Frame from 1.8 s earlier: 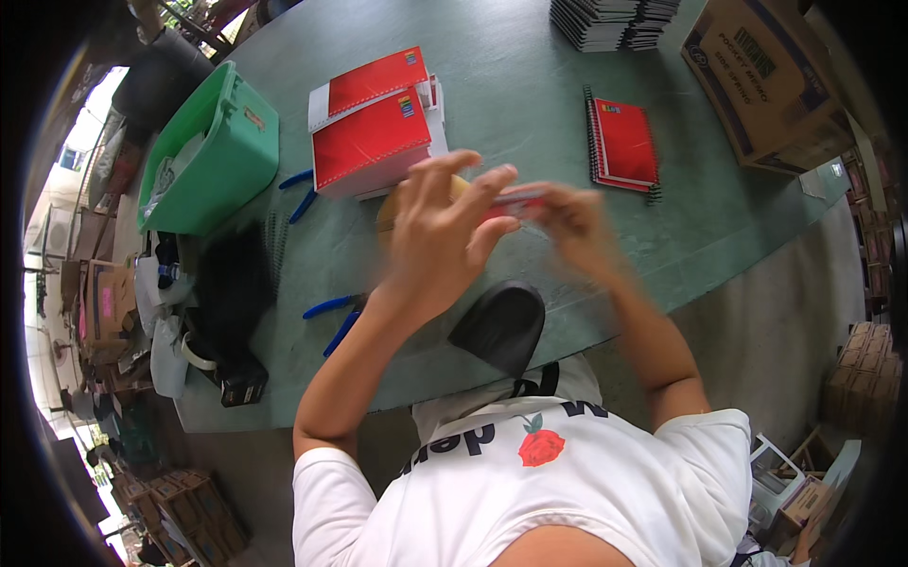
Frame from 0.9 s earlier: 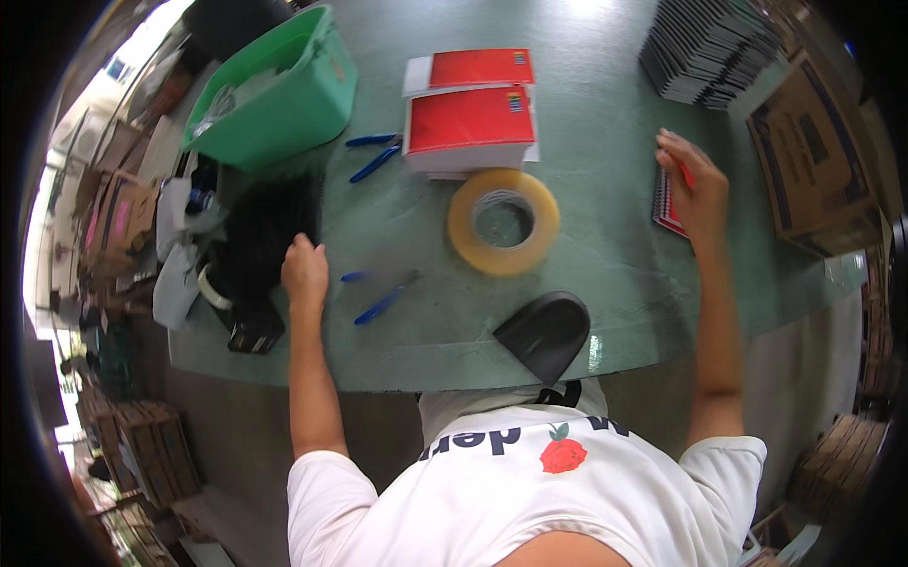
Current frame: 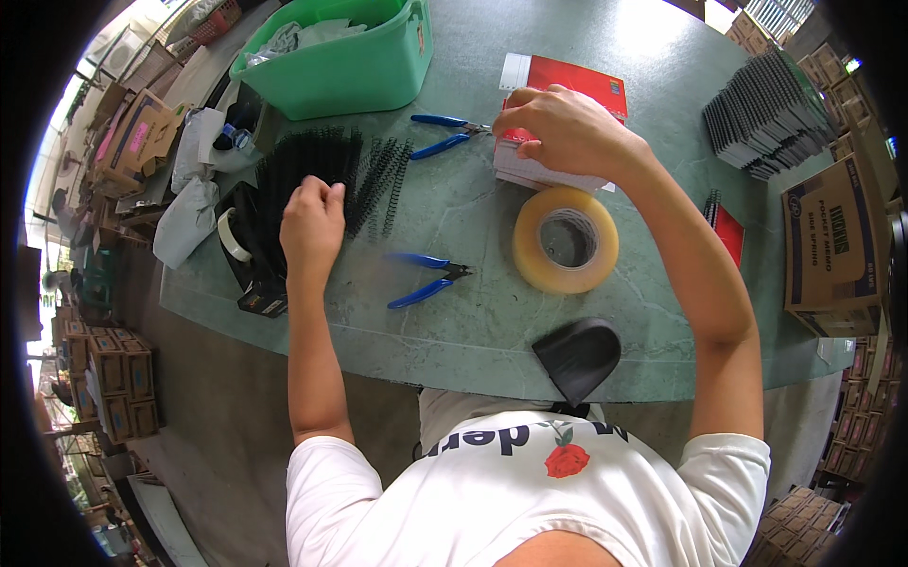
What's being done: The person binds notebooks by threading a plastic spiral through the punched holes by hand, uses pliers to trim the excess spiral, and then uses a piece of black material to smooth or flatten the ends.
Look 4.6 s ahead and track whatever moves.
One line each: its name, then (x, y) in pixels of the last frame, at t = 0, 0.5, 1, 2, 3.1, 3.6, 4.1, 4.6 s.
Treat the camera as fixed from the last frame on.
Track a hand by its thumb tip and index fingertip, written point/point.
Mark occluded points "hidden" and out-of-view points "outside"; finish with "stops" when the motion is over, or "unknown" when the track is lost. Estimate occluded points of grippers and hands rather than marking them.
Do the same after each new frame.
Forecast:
red spiral notebook: (553, 130) (551, 127) (608, 133) (584, 233) (563, 232) (558, 237) (580, 239) (584, 238)
black plastic spiral coil: hidden (416, 180) (439, 189) (507, 217) (472, 231) (487, 207) (523, 192) (486, 196)
black rounded piece of material: (579, 357) (579, 357) (579, 357) (579, 357) (587, 354) (537, 297) (555, 278) (586, 271)
left hand: (337, 183)/(326, 195) (390, 208)/(382, 208) (309, 169)/(333, 160) (519, 222)/(507, 221) (579, 347)/(607, 308) (527, 268)/(555, 248) (548, 255)/(578, 236) (579, 242)/(595, 214)
right hand: (524, 154)/(502, 131) (525, 139)/(511, 115) (645, 122)/(635, 105) (532, 222)/(536, 212) (582, 228)/(571, 209) (592, 239)/(578, 222) (604, 253)/(599, 227) (599, 252)/(591, 227)

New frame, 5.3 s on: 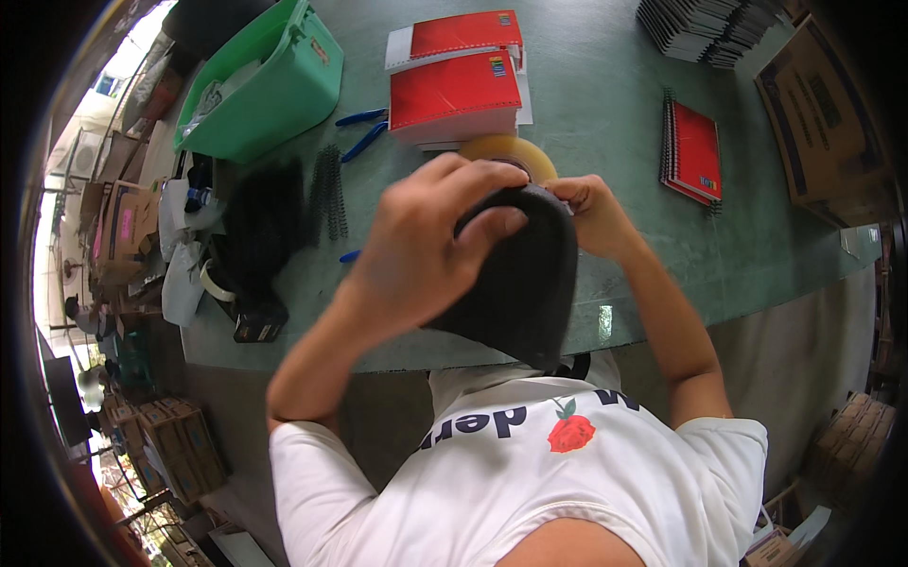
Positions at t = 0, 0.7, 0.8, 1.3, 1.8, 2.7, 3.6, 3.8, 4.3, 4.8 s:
red spiral notebook: (505, 206) (502, 228) (507, 215) (539, 220) (507, 192) (488, 184) (516, 188) (523, 187) (486, 194) (547, 157)
black plastic spiral coil: (445, 195) (498, 216) (505, 219) (504, 203) (503, 187) (447, 181) (514, 185) (524, 179) (486, 176) (569, 146)
black rounded piece of material: (514, 276) (454, 228) (444, 210) (490, 266) (430, 181) (532, 258) (547, 294) stops
left hand: (511, 226)/(512, 189) (447, 189)/(449, 169) (423, 155)/(424, 130) (487, 215)/(491, 188) (409, 150)/(404, 123) (518, 228)/(525, 196) (522, 193)/(511, 160) (527, 194)/(515, 168) (570, 204)/(576, 182) (548, 214)/(540, 181)
right hand: (529, 227)/(518, 204) (532, 241)/(512, 225) (533, 226)/(519, 205) (541, 227)/(524, 210) (535, 212)/(532, 200) (538, 197)/(521, 170) (545, 193)/(536, 162) (556, 188)/(548, 166) (560, 199)/(558, 187) (610, 167)/(610, 156)

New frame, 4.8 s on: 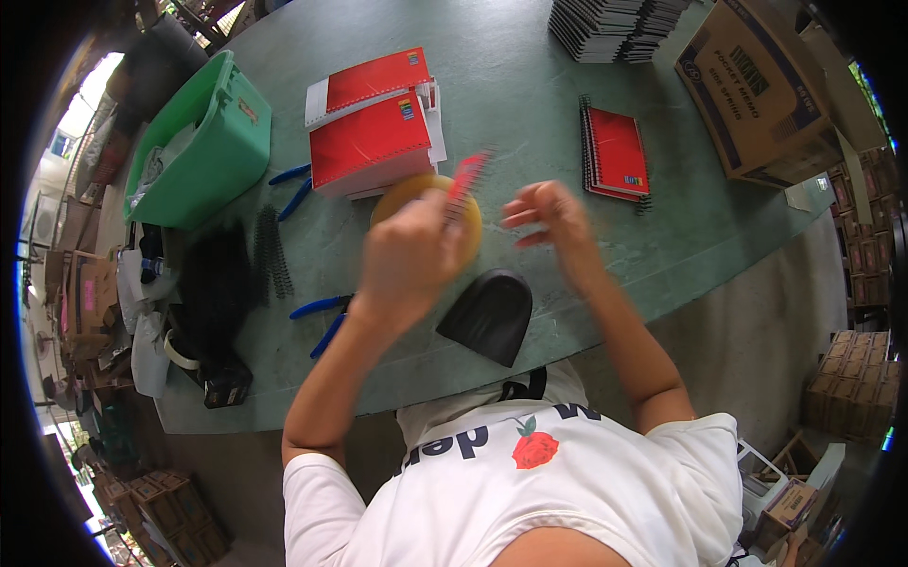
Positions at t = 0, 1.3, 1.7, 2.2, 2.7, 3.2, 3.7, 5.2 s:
red spiral notebook: (457, 196) (607, 149) stops
red spiral notebook: (369, 137) (369, 137) (367, 133) (360, 139) (363, 82) (422, 210) (419, 216) (404, 221)
black plastic spiral coil: (471, 184) (590, 152) stops
black plastic spiral coil: hidden hidden (253, 285) (250, 283) (289, 271) (338, 258) (347, 236) (340, 232)
left hand: (475, 245)/(464, 215) (228, 256)/(226, 262) (223, 291)/(223, 291) (220, 288)/(223, 285) (337, 214)/(325, 170) (350, 249)/(341, 234) (352, 245)/(344, 232) (347, 254)/(334, 234)
right hand: (531, 189)/(531, 177) (362, 178)/(323, 162) (352, 173)/(322, 172) (345, 159)/(320, 155) (377, 85)/(351, 67) (410, 220)/(377, 205) (408, 229)/(370, 214) (359, 231)/(356, 220)

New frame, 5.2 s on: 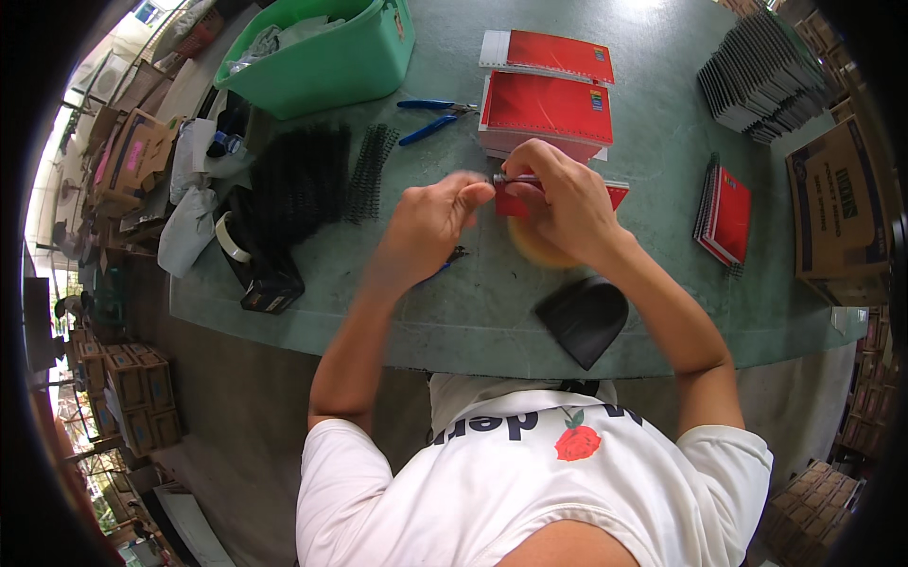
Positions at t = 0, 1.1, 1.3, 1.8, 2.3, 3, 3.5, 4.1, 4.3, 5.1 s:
red spiral notebook: (560, 197) (573, 209) (578, 216) (569, 223) (559, 231) (562, 207) (580, 207) (569, 209) (564, 219) (588, 225)
black plastic spiral coil: (490, 180) hidden hidden (445, 321) (527, 228) hidden hidden (536, 190) (534, 207) (592, 211)
black rounded piece of material: (583, 320) (542, 226) (556, 243) (523, 282) (465, 194) (519, 211) (561, 208) (583, 290) (574, 342) (567, 335)
left hand: (489, 204)/(480, 179) (517, 208)/(539, 181) (531, 208)/(544, 179) (516, 224)/(522, 200) (455, 147)/(457, 118) (519, 222)/(540, 200) (530, 185)/(551, 161) (581, 256)/(589, 241) (583, 308)/(588, 291) (575, 227)/(573, 204)
right hand: (513, 187)/(514, 176) (586, 209)/(575, 190) (585, 213)/(574, 196) (562, 251)/(563, 238) (571, 232)/(569, 217) (583, 216)/(572, 194) (589, 216)/(580, 193) (590, 227)/(578, 201) (582, 224)/(570, 202) (606, 225)/(602, 205)

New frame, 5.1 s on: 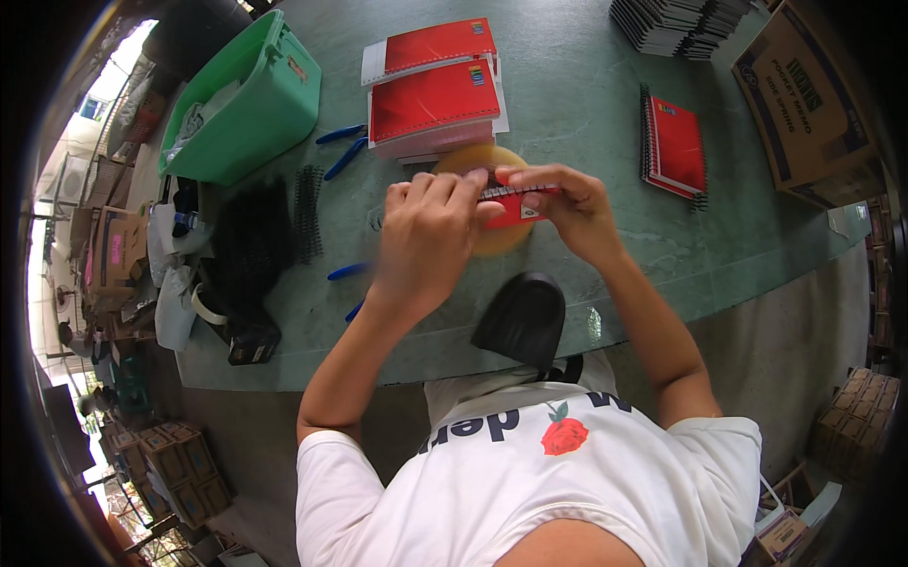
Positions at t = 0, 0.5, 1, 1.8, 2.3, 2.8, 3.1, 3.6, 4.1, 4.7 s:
red spiral notebook: (494, 207) (497, 200) (465, 206) (487, 197) (680, 118) (675, 138) stops
red spiral notebook: (433, 101) (433, 101) (433, 101) (433, 101) (433, 101) (433, 101) (433, 101) (437, 103) (406, 76) (458, 193)
black plastic spiral coil: (485, 193) (492, 197) (459, 196) (457, 194) (680, 96) (649, 132) stops
black plastic spiral coil: hidden hidden hidden hidden hidden hidden hidden hidden (356, 214) (390, 223)
left hand: (489, 212)/(476, 190) (515, 207)/(497, 186) (550, 213)/(557, 193) (521, 195)/(522, 175) (538, 183)/(544, 142) (313, 231)/(303, 238) (312, 229)/(299, 237) (282, 247)/(276, 267) (357, 200)/(372, 187) (421, 217)/(402, 201)
right hand: (523, 199)/(510, 180) (530, 204)/(517, 190) (539, 207)/(532, 185) (551, 192)/(550, 176) (688, 153)/(687, 119) (651, 169)/(669, 148) (543, 105)/(543, 74) (412, 142)/(380, 124) (424, 75)/(393, 49) (462, 199)/(451, 182)

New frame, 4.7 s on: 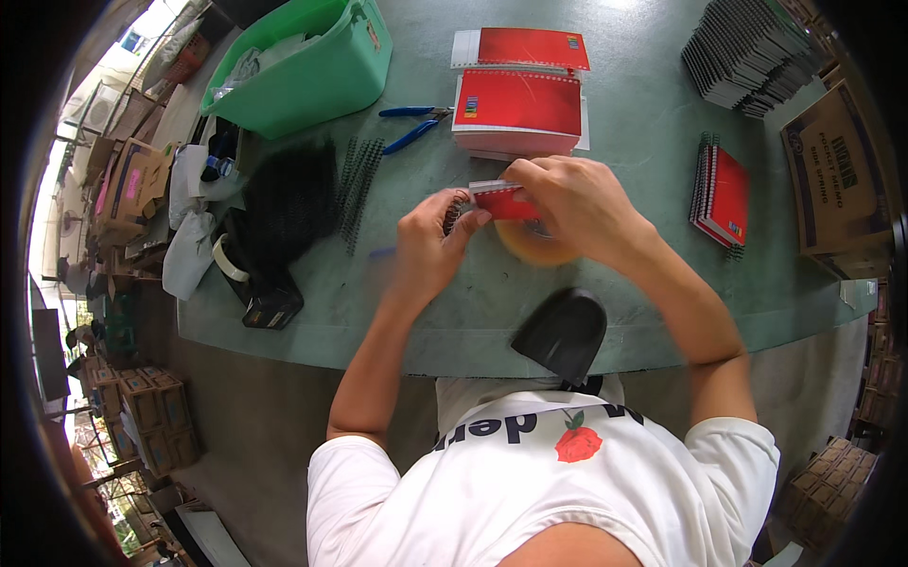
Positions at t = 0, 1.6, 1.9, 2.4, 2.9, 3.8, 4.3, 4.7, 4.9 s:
red spiral notebook: (532, 198) (542, 196) (541, 195) (539, 196) (540, 194) (549, 196) (549, 209) (552, 210) (558, 214)
black plastic spiral coil: (454, 213) (450, 205) (460, 196) (422, 205) (440, 203) (451, 191) (474, 204) (401, 199) hidden
black rounded piece of material: (562, 333) (562, 333) (562, 333) (562, 333) (517, 306) (556, 334) (520, 266) (516, 231) (497, 213)
left hand: (490, 214)/(468, 194) (470, 205)/(458, 185) (460, 199)/(453, 187) (537, 276)/(525, 254) (506, 280)/(513, 241) (560, 312)/(574, 288) (497, 248)/(519, 220) (516, 253)/(530, 234) (534, 253)/(546, 232)
right hand: (534, 206)/(529, 186) (491, 201)/(490, 185) (501, 199)/(498, 185) (490, 189)/(493, 172) (511, 185)/(510, 165) (569, 193)/(560, 170) (562, 213)/(553, 192) (558, 218)/(549, 195) (562, 225)/(552, 203)

